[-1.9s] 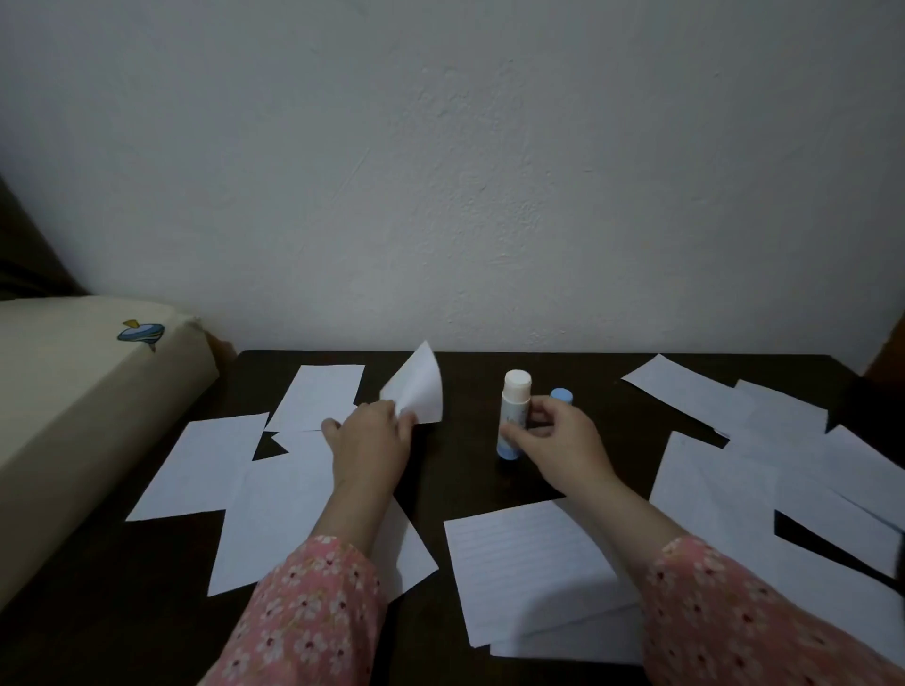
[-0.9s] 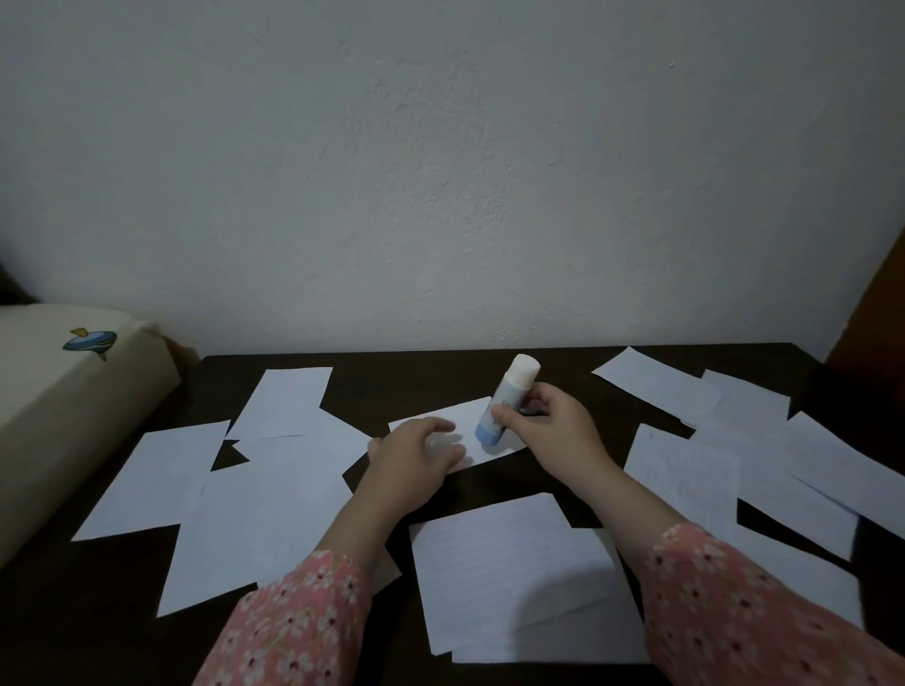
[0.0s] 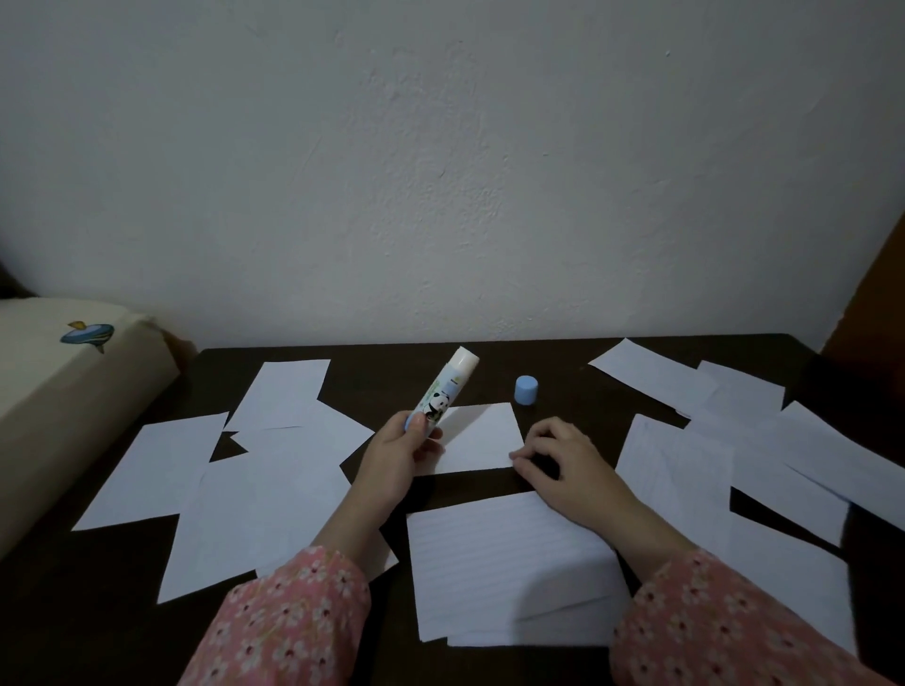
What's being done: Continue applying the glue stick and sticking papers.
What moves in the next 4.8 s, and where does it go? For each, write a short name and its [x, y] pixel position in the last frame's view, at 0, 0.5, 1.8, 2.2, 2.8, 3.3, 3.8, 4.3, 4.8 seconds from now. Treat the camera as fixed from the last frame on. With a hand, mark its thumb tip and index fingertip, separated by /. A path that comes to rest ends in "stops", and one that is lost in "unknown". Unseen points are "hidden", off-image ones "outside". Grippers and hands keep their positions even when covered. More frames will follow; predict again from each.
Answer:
glue stick with panda label: [443, 389] [446, 401] [509, 424] [476, 417] [420, 413] [397, 410] [389, 393] [501, 376] [499, 383]
left hand: [419, 408]/[439, 413] [429, 375]/[432, 380] [523, 429]/[524, 385] [489, 423]/[491, 379] [431, 421]/[425, 375] [410, 414]/[399, 378] [407, 383]/[366, 369] [511, 391]/[494, 349] [506, 403]/[498, 350]
right hand: [511, 459]/[507, 451] [529, 450]/[510, 422] [519, 466]/[510, 438] [519, 470]/[508, 443] [518, 467]/[507, 439] [518, 468]/[507, 442] [520, 458]/[507, 443] [515, 453]/[512, 420] [513, 453]/[508, 425]

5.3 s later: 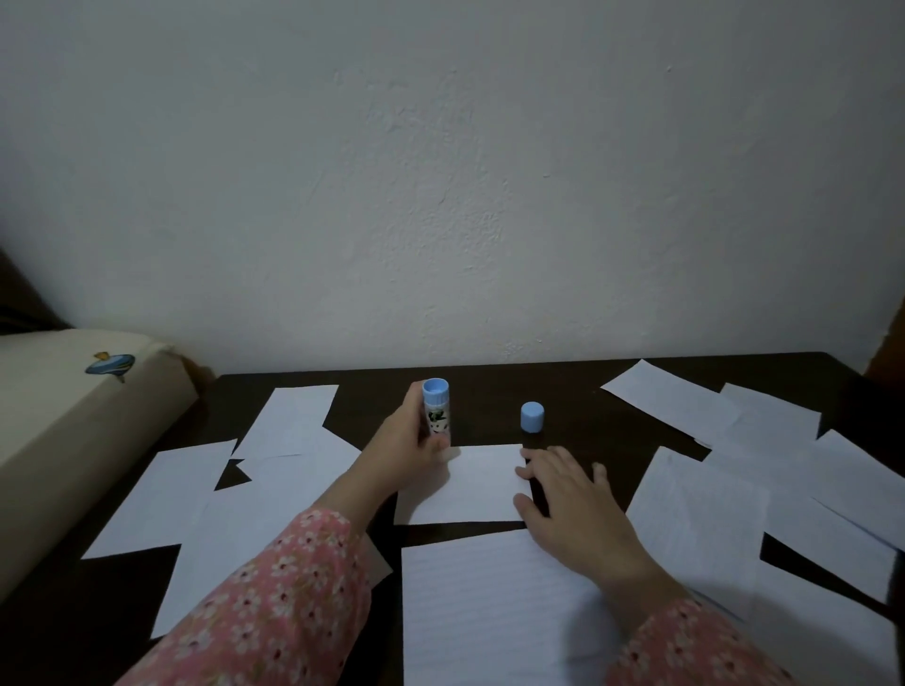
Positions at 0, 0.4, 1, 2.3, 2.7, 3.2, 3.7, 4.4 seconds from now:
glue stick with panda label: [437, 413] [408, 411] [370, 441] [420, 439] [487, 443] [500, 448] [460, 443] [394, 435]
small white paper piece: [464, 484] [464, 484] [454, 489] [473, 457] [479, 463] stops
left hand: [444, 434]/[434, 381] [422, 431]/[403, 384] [393, 438]/[344, 416] [444, 449]/[413, 406] [499, 461]/[485, 402] [508, 468]/[499, 405] [467, 467]/[457, 402] [412, 442]/[383, 394]
right hand: [514, 484]/[512, 454] [514, 484]/[511, 457] [512, 494]/[514, 464] [524, 467]/[512, 439] [518, 483]/[511, 446] [517, 487]/[514, 459] [518, 487]/[512, 456] [511, 493]/[509, 457]

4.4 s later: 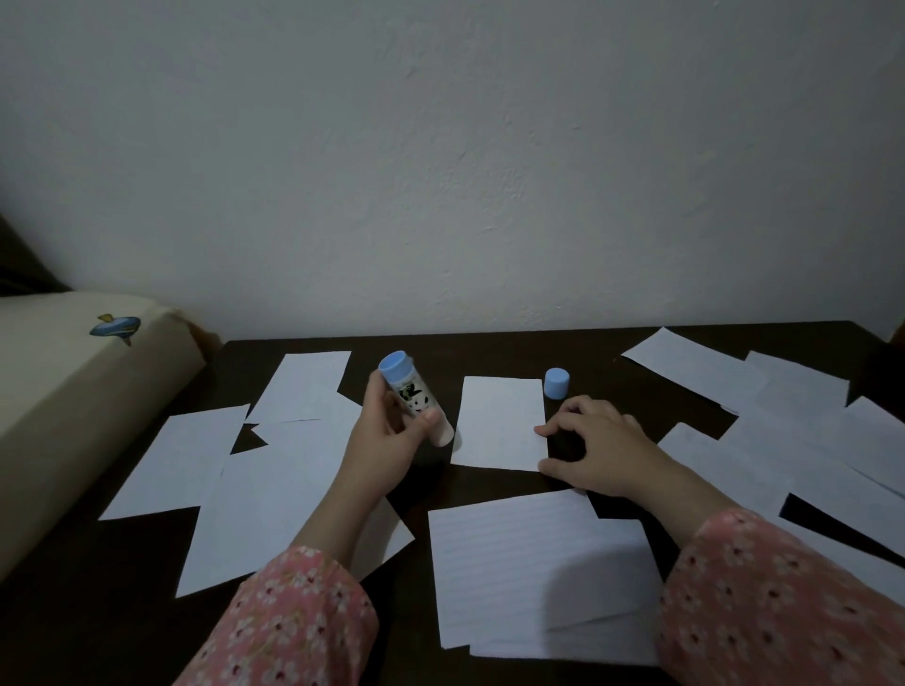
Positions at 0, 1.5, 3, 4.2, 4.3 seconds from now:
glue stick with panda label: [416, 399] [495, 354] [454, 348] [415, 377] [416, 385]
left hand: [435, 406]/[404, 356] [513, 353]/[486, 328] [465, 357]/[446, 326] [430, 396]/[404, 366] [432, 403]/[405, 374]
right hand: [535, 458]/[531, 423] [528, 436]/[527, 401] [533, 434]/[527, 400] [531, 437]/[535, 406] [528, 438]/[536, 407]

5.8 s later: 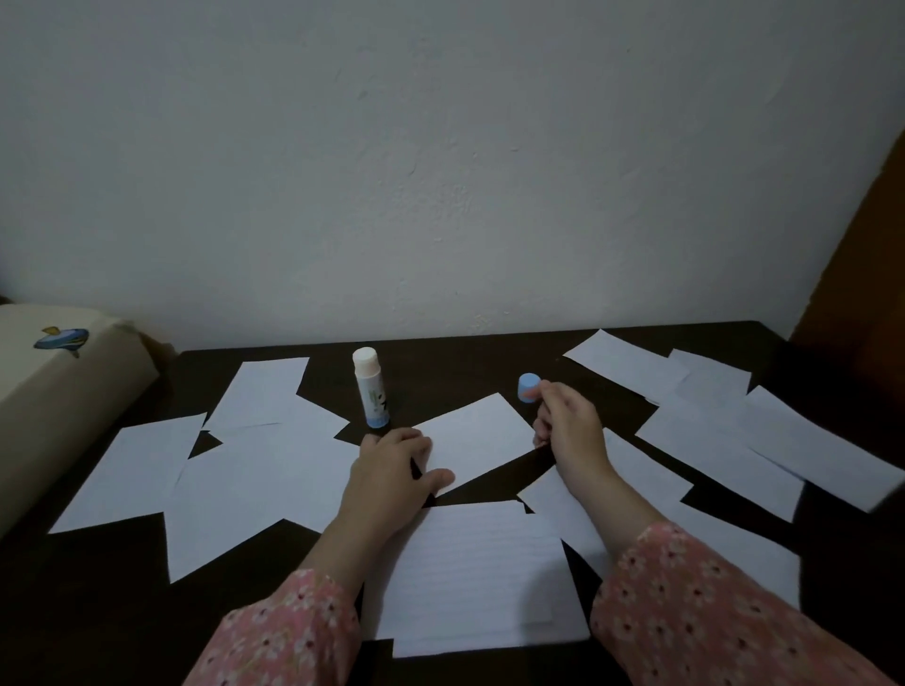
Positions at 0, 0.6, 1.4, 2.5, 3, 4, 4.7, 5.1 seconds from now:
small white paper piece: [470, 441] [478, 445] [473, 448] [479, 474] [479, 474] hidden hidden hidden
lined white paper piece: [622, 484] [595, 510] [588, 470] [461, 425] [471, 430] [469, 444] [462, 440] [462, 440]
left hand: [453, 464]/[432, 429] [457, 469]/[435, 434] [440, 466]/[432, 431] [417, 433]/[395, 413] [412, 432]/[413, 423] [422, 430]/[419, 418] [456, 439]/[423, 408] [458, 439]/[423, 407]
right hand: [539, 383]/[522, 395] [564, 464]/[606, 437] [579, 402]/[590, 351] [511, 398]/[520, 376] [518, 423]/[518, 398] [507, 420]/[503, 407] [469, 442]/[464, 406] [470, 440]/[490, 400]

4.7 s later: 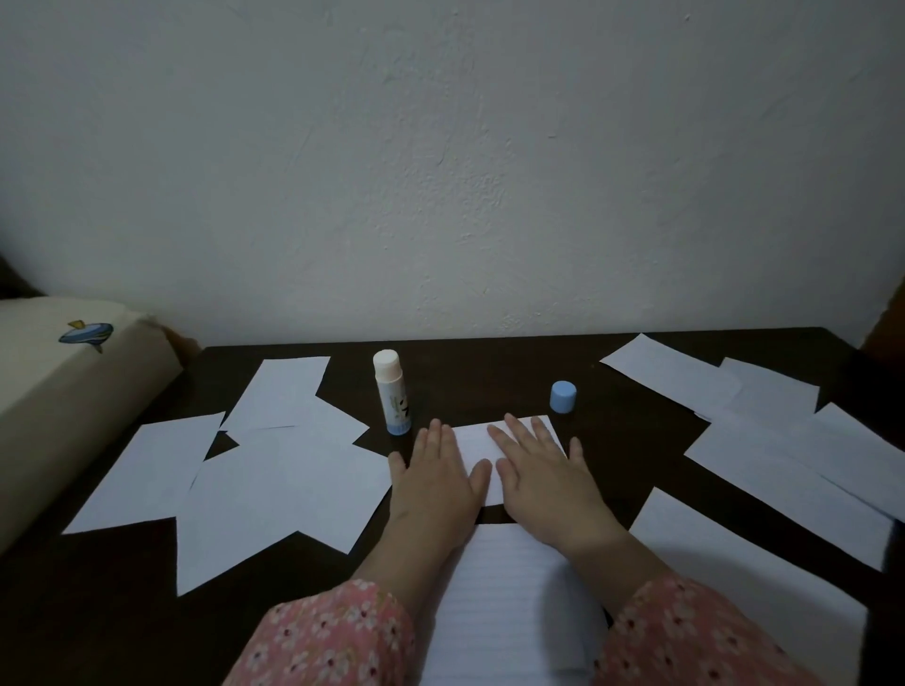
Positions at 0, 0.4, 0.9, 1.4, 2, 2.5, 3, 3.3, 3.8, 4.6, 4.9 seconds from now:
glue stick with panda label: [393, 393] [393, 393] [393, 393] [393, 393] [393, 393] [393, 393] [390, 391] [391, 394] [391, 394] [336, 405] [320, 439]
lined white paper piece: [491, 457] [491, 456] [486, 463] [491, 467] [486, 467] [475, 463] [496, 472] [496, 472] [496, 472] [459, 470] [435, 461]
left hand: [483, 452]/[448, 416] [485, 452]/[448, 414] [480, 478]/[469, 434] [449, 460]/[449, 446] [453, 475]/[444, 438] [410, 431]/[402, 426] [314, 477]/[269, 465] [314, 475]/[283, 463] [345, 448]/[309, 422] [351, 419]/[329, 424] [367, 477]/[315, 455]
right hand: [497, 455]/[492, 415] [498, 454]/[521, 409] [507, 475]/[496, 435] [547, 446]/[517, 431] [525, 467]/[521, 423] [511, 460]/[508, 417] [376, 407]/[404, 367] [410, 434]/[422, 403] [416, 460]/[405, 436] [459, 480]/[488, 425] [451, 463]/[473, 412]

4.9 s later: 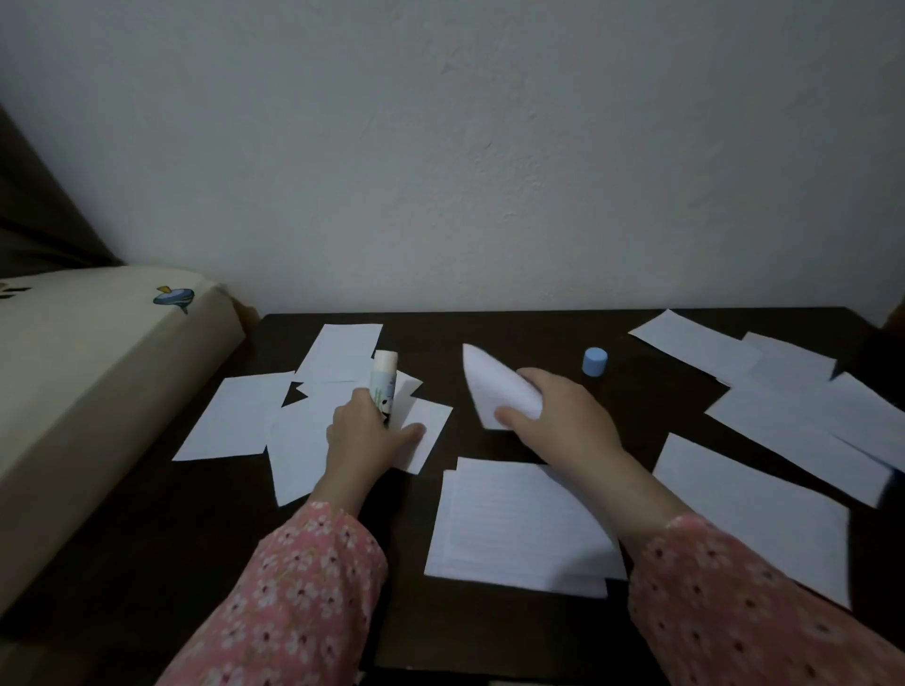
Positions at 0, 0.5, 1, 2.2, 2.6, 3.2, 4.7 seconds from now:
glue stick with panda label: [383, 388] [375, 395] [371, 393] [354, 378] [484, 402] [440, 392] [529, 386]
lined white paper piece: [501, 390] [487, 470] [484, 477] [519, 477] stops
white paper piece: [424, 427] [424, 427] [424, 427] [454, 367] [530, 381] [500, 411] [451, 409]
left hand: [423, 422]/[377, 403] [417, 430]/[374, 406] [406, 421]/[370, 400] [380, 395]/[349, 389] [514, 449]/[474, 413] [465, 409]/[439, 413] [549, 385]/[539, 357]
right hand: [500, 407]/[518, 366] [473, 480]/[504, 442] [488, 520]/[511, 455] [490, 386]/[495, 360] [556, 405]/[577, 352] [544, 416]/[531, 391] [544, 429]/[529, 399]

